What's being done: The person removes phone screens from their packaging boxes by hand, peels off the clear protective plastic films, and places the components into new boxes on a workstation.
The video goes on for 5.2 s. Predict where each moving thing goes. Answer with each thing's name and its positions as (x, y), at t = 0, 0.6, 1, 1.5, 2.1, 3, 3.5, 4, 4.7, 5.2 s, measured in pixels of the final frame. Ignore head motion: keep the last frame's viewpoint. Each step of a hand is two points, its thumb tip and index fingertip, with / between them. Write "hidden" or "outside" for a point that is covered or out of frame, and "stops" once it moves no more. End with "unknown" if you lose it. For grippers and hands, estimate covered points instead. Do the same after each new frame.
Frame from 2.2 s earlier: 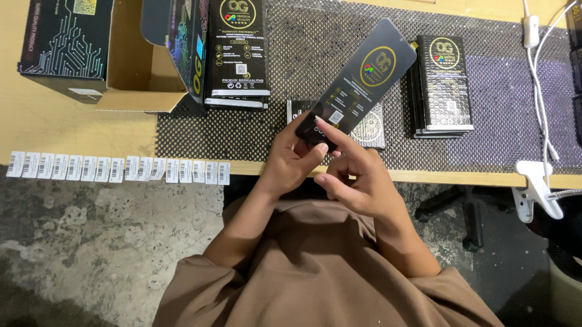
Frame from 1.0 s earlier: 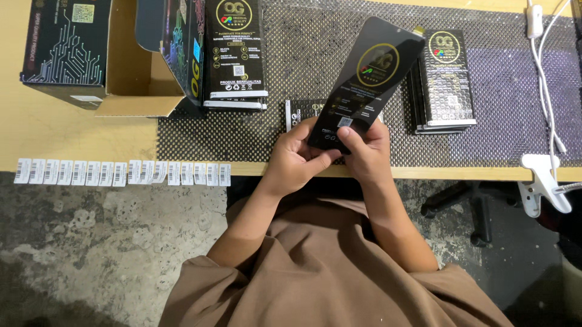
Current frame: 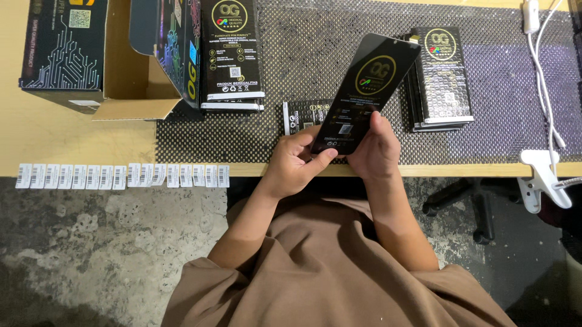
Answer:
phone screen with orange flex cable: (366, 94) (378, 92) (363, 92) (347, 117) (348, 121) (317, 74) (313, 86) (299, 150) (322, 148) (318, 160)
white barcode sticker: (224, 176) (224, 176) (224, 176) (224, 176) (224, 176) (224, 176) (224, 176) (224, 176) (233, 173) (239, 170)
left hand: (335, 149)/(338, 133) (341, 142)/(321, 99) (356, 149)/(341, 96) (331, 85)/(330, 56) (314, 73)/(330, 59) (311, 113)/(328, 88) (314, 164)/(322, 103) (299, 215)/(303, 157) (296, 219)/(305, 159) (297, 228)/(311, 175)
right hand: (378, 106)/(353, 119) (370, 129)/(366, 122) (356, 128)/(351, 121) (352, 141)/(349, 148) (357, 144)/(354, 147) (324, 153)/(328, 123) (325, 192)/(314, 197) (313, 211)/(306, 207) (288, 219)/(253, 172) (285, 202)/(244, 153)

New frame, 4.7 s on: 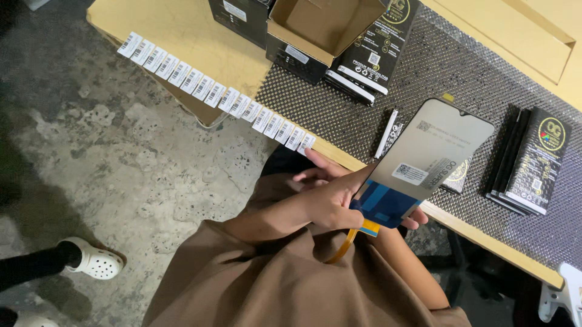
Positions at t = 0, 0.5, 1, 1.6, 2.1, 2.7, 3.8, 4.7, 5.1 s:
phone screen with orange flex cable: (418, 165) (419, 174) (456, 157) (458, 142) (452, 138) (455, 138) (447, 132) (484, 153) (526, 181)
white barcode sticker: (307, 144) (323, 144) (392, 139) (530, 129) (503, 135) (491, 131) (468, 120) hidden hidden
left hand: (353, 215)/(393, 166) (360, 223)/(403, 184) (420, 208)/(454, 164) (429, 170)/(451, 136) (422, 165)/(450, 128) (426, 166)/(447, 135) (423, 162)/(436, 121) (424, 189)/(480, 147) (454, 214)/(518, 165)
right hand: (329, 211)/(312, 152) (344, 194)/(319, 131) (486, 179)/(484, 159) (512, 128)/(515, 129) (473, 125)/(491, 117) (459, 120)/(502, 116) (460, 194)/(461, 187) (458, 216)/(490, 177) (486, 199)/(509, 180)

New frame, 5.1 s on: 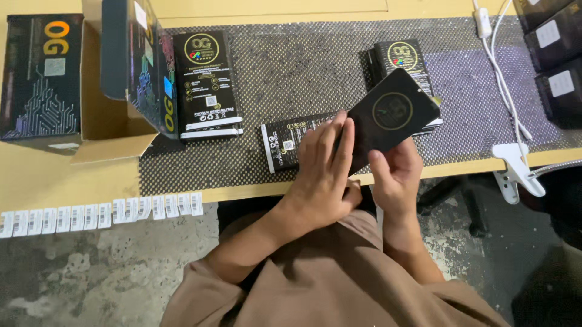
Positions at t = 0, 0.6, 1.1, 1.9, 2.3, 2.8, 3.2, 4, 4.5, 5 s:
phone screen with orange flex cable: (384, 121) (438, 124) (417, 111) hidden hidden hidden hidden hidden hidden hidden
black OG packaging sleeve: (298, 142) (322, 157) (336, 153) (334, 147) (368, 122) (425, 82) (405, 81) stops
black OG packaging sleeve: (206, 79) (206, 79) (206, 79) (206, 79) (206, 79) (206, 79) (216, 104) (309, 148) (306, 144) (309, 155)
left hand: (355, 182)/(353, 122) (338, 186)/(338, 116) (353, 181)/(344, 112) (357, 172)/(335, 104) (327, 165)/(286, 102) (259, 148)/(227, 117) (239, 151)/(221, 129) (277, 168)/(272, 153) (304, 173)/(271, 118) (295, 182)/(284, 131)
right hand: (375, 150)/(381, 124) (442, 143)/(452, 126) (412, 135)/(426, 115) (360, 174)/(374, 126) (370, 152)/(385, 117) (430, 86)/(453, 60) (411, 81)/(426, 60) (365, 133)/(371, 130) (366, 129)/(365, 128) (344, 158)/(343, 164)

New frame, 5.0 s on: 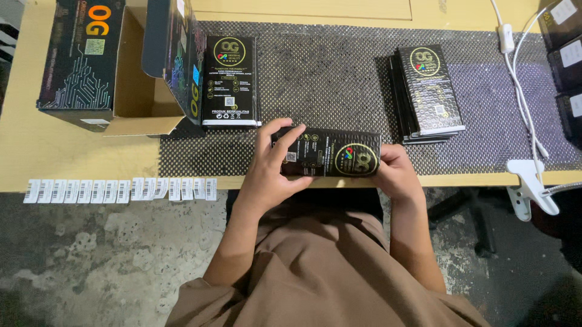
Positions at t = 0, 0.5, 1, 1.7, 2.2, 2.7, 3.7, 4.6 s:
black OG packaging sleeve: (327, 153) (327, 147) (326, 143) (316, 145) stops
phone screen with orange flex cable: hidden (406, 155) (412, 152) (357, 112) (335, 67) (334, 85) (339, 90) (338, 91)
left hand: (310, 179)/(305, 128) (314, 176)/(301, 124) (326, 171)/(311, 136) (328, 155)/(349, 142) (319, 116)/(320, 77) (325, 129)/(327, 88) (326, 146)/(342, 116) (323, 139)/(340, 117)
right hand: (360, 160)/(358, 166) (419, 160)/(416, 169) (445, 160)/(443, 157) (364, 135)/(359, 117) (333, 145)/(337, 143) (340, 145)/(339, 153) (351, 151)/(341, 160) (353, 156)/(340, 159)

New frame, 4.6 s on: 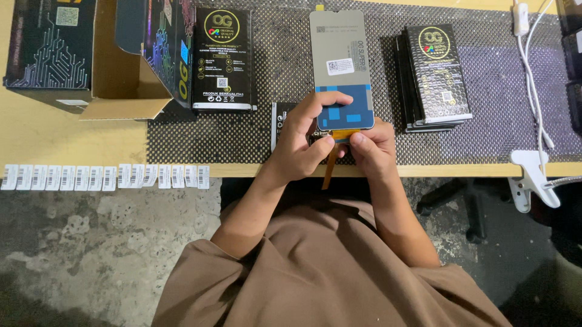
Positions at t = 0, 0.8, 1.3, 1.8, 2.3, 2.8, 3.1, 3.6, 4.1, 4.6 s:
phone screen with orange flex cable: (341, 71) (318, 56) (316, 54) (326, 54) (340, 66) (336, 77) (337, 76) (354, 77) (367, 79) (365, 86)
clear protective film with OG logo: hidden hidden hidden hidden hidden hidden hidden (354, 77) (367, 79) (365, 86)
left hand: (323, 124)/(342, 99) (308, 103)/(331, 89) (305, 100)/(324, 80) (307, 100)/(295, 57) (315, 120)/(314, 80) (335, 146)/(317, 96) (337, 145)/(318, 86) (347, 129)/(337, 100) (340, 152)/(342, 145) (335, 151)/(342, 141)
right hand: (354, 142)/(340, 145) (325, 158)/(342, 140) (316, 166)/(334, 161) (333, 202)/(328, 192) (328, 133)/(336, 116) (326, 129)/(333, 116) (343, 140)/(344, 126) (349, 125)/(352, 99) (384, 102)/(380, 80) (417, 33)/(420, 33)

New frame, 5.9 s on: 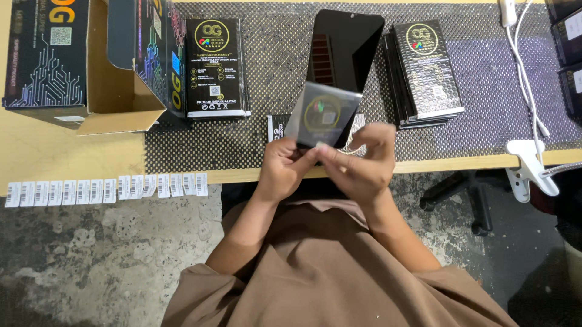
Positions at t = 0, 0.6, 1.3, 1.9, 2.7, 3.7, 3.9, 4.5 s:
phone screen with orange flex cable: (339, 77) (328, 76) (323, 76) (330, 71) (330, 67) (324, 71) (327, 73) (317, 64)
clear protective film with OG logo: (326, 114) (291, 181) (281, 181) (296, 188) (308, 189) (343, 179) (356, 174) (355, 161)
left hand: (328, 147)/(327, 150) (334, 152)/(326, 142) (323, 155)/(312, 145) (323, 157)/(315, 153) (323, 148)/(326, 147) (315, 139)/(315, 123) (310, 139)/(311, 121) (305, 139)/(305, 118)
right hand: (325, 149)/(323, 149) (279, 236)/(280, 236) (263, 249)/(270, 243) (300, 240)/(295, 255) (327, 244)/(323, 262) (400, 225)/(398, 206) (427, 195)/(423, 181) (435, 174)/(426, 163)

